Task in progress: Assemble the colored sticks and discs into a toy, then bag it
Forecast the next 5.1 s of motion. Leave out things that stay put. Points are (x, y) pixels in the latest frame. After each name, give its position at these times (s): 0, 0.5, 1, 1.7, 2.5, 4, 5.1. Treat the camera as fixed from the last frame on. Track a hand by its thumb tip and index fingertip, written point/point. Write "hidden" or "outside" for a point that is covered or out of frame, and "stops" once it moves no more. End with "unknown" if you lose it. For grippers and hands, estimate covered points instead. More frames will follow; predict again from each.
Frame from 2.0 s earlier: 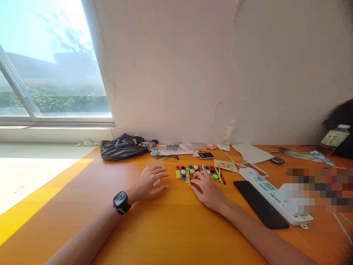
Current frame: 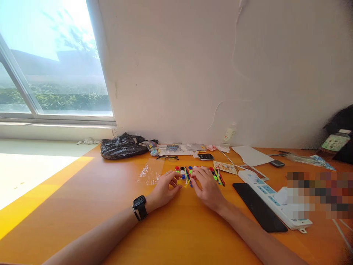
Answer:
yellow disc: (179, 183) (182, 190) (182, 190) (183, 191) (184, 187) (184, 191) hidden
yellow stick: (189, 177) (184, 186) (184, 188) (184, 190) (183, 191) (184, 192) (176, 191)
left hand: (180, 186)/(182, 178) (187, 194)/(186, 190) (189, 195)/(189, 190) (187, 194)/(188, 192) (184, 187)/(182, 187) (186, 191)/(185, 188) (178, 193)/(173, 196)
right hand: (194, 178)/(191, 180) (190, 186)/(190, 189) (188, 190)/(182, 188) (186, 192)/(185, 190) (190, 185)/(187, 182) (184, 191)/(185, 190) (191, 187)/(188, 184)

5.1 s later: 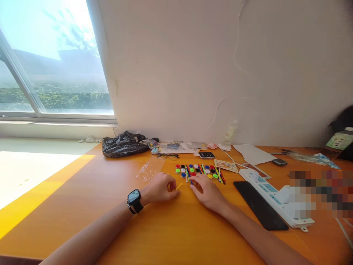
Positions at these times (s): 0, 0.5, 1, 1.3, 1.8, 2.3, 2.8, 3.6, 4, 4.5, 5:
yellow stick: (176, 188) (174, 183) (171, 184) (170, 183) stops
blue stick: (189, 173) (189, 173) (189, 173) (189, 173) (190, 182) (190, 182) (191, 177) (193, 174) (194, 173) (185, 176) (176, 185)
left hand: (179, 191)/(173, 194) (174, 183)/(170, 186) (175, 183)/(169, 185) (174, 183)/(169, 184) (177, 181)/(182, 176) (182, 193)/(189, 179) (181, 187)/(186, 180) (183, 186)/(187, 180) (179, 179)/(182, 168) (168, 178)/(175, 169) (165, 170)/(171, 165)
right hand: (192, 185)/(188, 182) (191, 186)/(190, 189) (193, 186)/(192, 188) (193, 186)/(192, 188) (195, 187)/(197, 191) (197, 187)/(198, 190) (196, 181)/(197, 185) (198, 177)/(197, 181) (199, 175)/(198, 178) (193, 185)/(190, 189) (185, 196)/(174, 194)

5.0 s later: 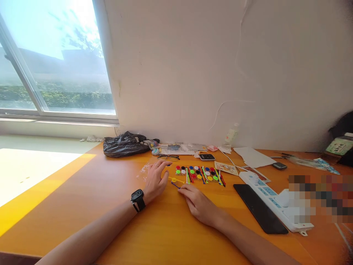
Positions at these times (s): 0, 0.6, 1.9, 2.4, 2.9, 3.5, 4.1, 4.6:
blue disc: hidden (174, 164) (177, 191) (178, 195) (180, 195) (181, 188) (179, 184) (177, 183)
blue stick: (177, 186) (178, 194) (176, 194) (177, 196) (179, 198) (182, 190) (180, 185) (178, 182)
left hand: (166, 171)/(172, 166) (176, 168)/(176, 160) (179, 195)/(181, 191) (177, 196)/(179, 197) (182, 194)/(185, 190) (180, 189)/(181, 185) (179, 187)/(179, 183) (178, 187)/(176, 182)
right hand: (185, 197)/(174, 195) (189, 192)/(186, 195) (188, 193)/(184, 196) (187, 194)/(184, 198) (189, 190)/(186, 193) (193, 190)/(188, 185) (184, 198)/(179, 182) (186, 190)/(182, 175)

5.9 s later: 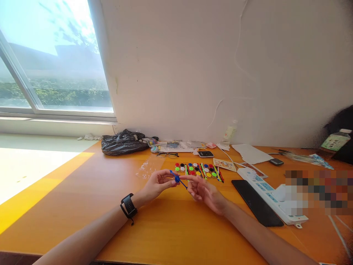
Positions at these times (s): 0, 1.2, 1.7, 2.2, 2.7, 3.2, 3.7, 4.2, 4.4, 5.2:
yellow stick: (176, 175) (176, 175) (176, 175) (176, 175) (176, 175) (176, 175) (176, 175) (175, 178) (173, 177) (167, 171)
blue disc: (177, 179) (176, 186) (175, 183) (174, 179) (171, 177) (170, 180) (168, 179) (169, 178) (169, 177) hidden
blue stick: (179, 180) (176, 187) (174, 185) (175, 180) (172, 177) (171, 181) (171, 181) (170, 177) (171, 176) hidden
green stick: (187, 171) (187, 171) (187, 171) (187, 171) (187, 171) (187, 171) (187, 171) (187, 171) (187, 171) (189, 182)
left hand: (179, 183)/(179, 177) (181, 181)/(175, 191) (179, 179)/(177, 187) (176, 177)/(177, 178) (173, 172)/(175, 178) (175, 181)/(176, 183) (174, 180)/(172, 183) (175, 183)/(177, 174) (178, 192)/(183, 180) (175, 186)/(177, 174)
right hand: (195, 174)/(181, 180) (188, 190)/(187, 167) (193, 183)/(204, 202) (189, 184)/(199, 201) (187, 186)/(195, 197) (187, 191)/(184, 178) (184, 192)/(180, 176) (183, 191)/(178, 178) (184, 190)/(181, 180) (187, 190)/(186, 190)

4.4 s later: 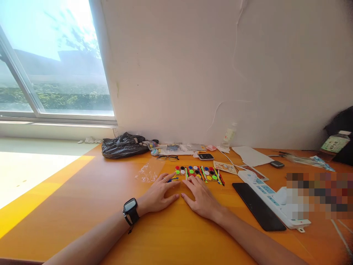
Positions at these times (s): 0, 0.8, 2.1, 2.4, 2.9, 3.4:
yellow stick: (173, 180) (166, 174) hidden (167, 173) stops
green disc: (178, 172) (178, 172) (178, 173) (181, 190) (180, 199) (180, 199)
green stick: (188, 174) (189, 185) (189, 192) (191, 183) (185, 188) (183, 189)
left hand: (178, 195)/(182, 183) (175, 190)/(177, 177) (176, 174)/(176, 176) (178, 190)/(178, 190) (179, 190)/(178, 186) (178, 187)/(171, 192)
right hand: (184, 194)/(181, 183) (187, 193)/(186, 193) (193, 191)/(192, 194) (194, 184)/(195, 187) (188, 189)/(186, 190) (187, 187)/(188, 191)

